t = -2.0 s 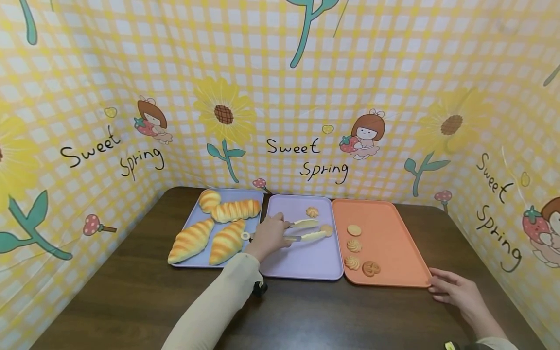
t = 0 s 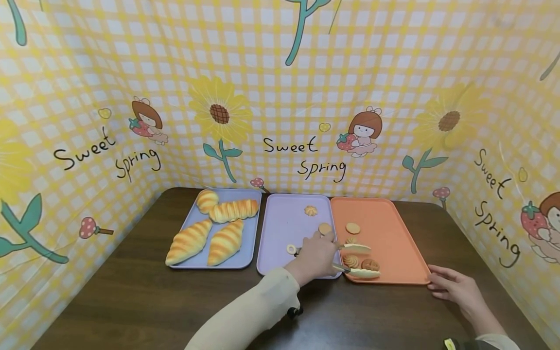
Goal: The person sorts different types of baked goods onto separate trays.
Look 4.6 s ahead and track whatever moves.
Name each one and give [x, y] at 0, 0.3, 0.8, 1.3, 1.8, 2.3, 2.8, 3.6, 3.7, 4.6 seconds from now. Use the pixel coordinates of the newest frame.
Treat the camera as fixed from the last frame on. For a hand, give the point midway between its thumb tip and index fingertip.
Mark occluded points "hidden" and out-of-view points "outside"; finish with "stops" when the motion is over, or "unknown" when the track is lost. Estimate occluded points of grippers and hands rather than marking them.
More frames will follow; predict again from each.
cream-tipped metal tongs: [338, 259] [341, 258] [342, 259] [340, 259] [340, 253] [327, 254] [310, 254] [282, 250] [278, 248] [256, 232]
pretzel-shaped cookie: [370, 265] [370, 265] [370, 265] [370, 265] [376, 258] [364, 256] [348, 254] [317, 245] [313, 243] [290, 232]
left hand: [329, 258] [328, 262] [328, 264] [330, 261] [332, 253] [320, 252] [303, 252] [274, 248] [271, 247] [251, 230]

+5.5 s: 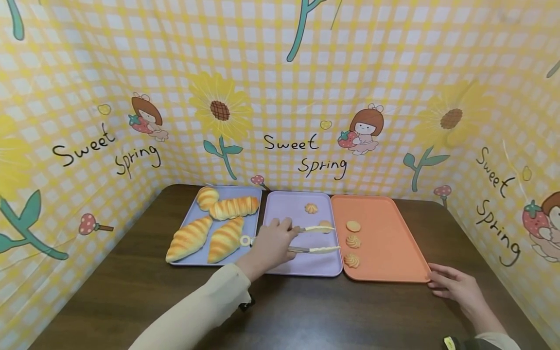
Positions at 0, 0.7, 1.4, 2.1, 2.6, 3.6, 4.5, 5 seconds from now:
cream-tipped metal tongs: [293, 239] [324, 249] [327, 249] [326, 251] [325, 252] [302, 232] [269, 216] [265, 216]
swirled butter cookie: [352, 261] [352, 261] [352, 261] [352, 259] [351, 259] [332, 232] [292, 212] [286, 215]
left hand: [288, 239] [314, 250] [312, 252] [311, 250] [313, 248] [295, 229] [261, 214] [256, 214]

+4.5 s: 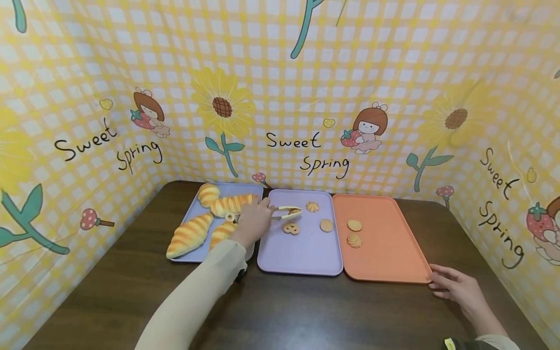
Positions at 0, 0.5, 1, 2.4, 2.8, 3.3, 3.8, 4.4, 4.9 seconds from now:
cream-tipped metal tongs: [270, 214] [266, 214] [263, 216] [314, 238] [326, 242] [326, 241] [325, 242] [323, 238] [311, 241]
left hand: [262, 212] [257, 212] [255, 217] [310, 239] [317, 249] [316, 244] [318, 243] [316, 240] [303, 242]

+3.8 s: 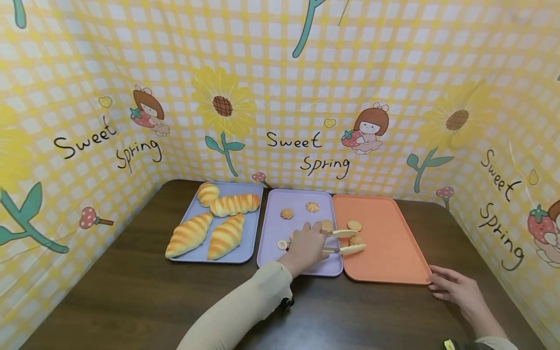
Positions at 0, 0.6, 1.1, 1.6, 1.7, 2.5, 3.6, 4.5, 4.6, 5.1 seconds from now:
cream-tipped metal tongs: [326, 242] [323, 239] [311, 242] [298, 243] [296, 243] [286, 244] [300, 232] [326, 227] stops
swirled butter cookie: [355, 241] [357, 237] [346, 236] [333, 238] [331, 238] [322, 242] stops
left hand: [318, 244] [316, 240] [303, 242] [292, 243] [289, 243] [281, 246] [295, 234] [316, 232] stops

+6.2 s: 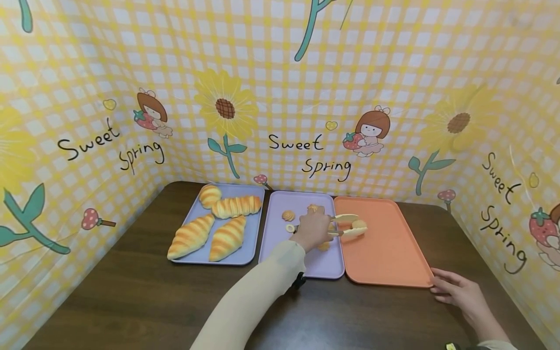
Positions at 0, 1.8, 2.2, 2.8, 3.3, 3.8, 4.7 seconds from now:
cream-tipped metal tongs: [332, 227] [313, 235] [307, 239] [296, 245] [283, 251] [274, 255] [286, 293]
flat round biscuit: [359, 225] [349, 233] [344, 237] [332, 243] [323, 253] stops
left hand: [321, 232] [307, 236] [301, 241] [288, 245] [276, 251] [268, 256] [279, 289]

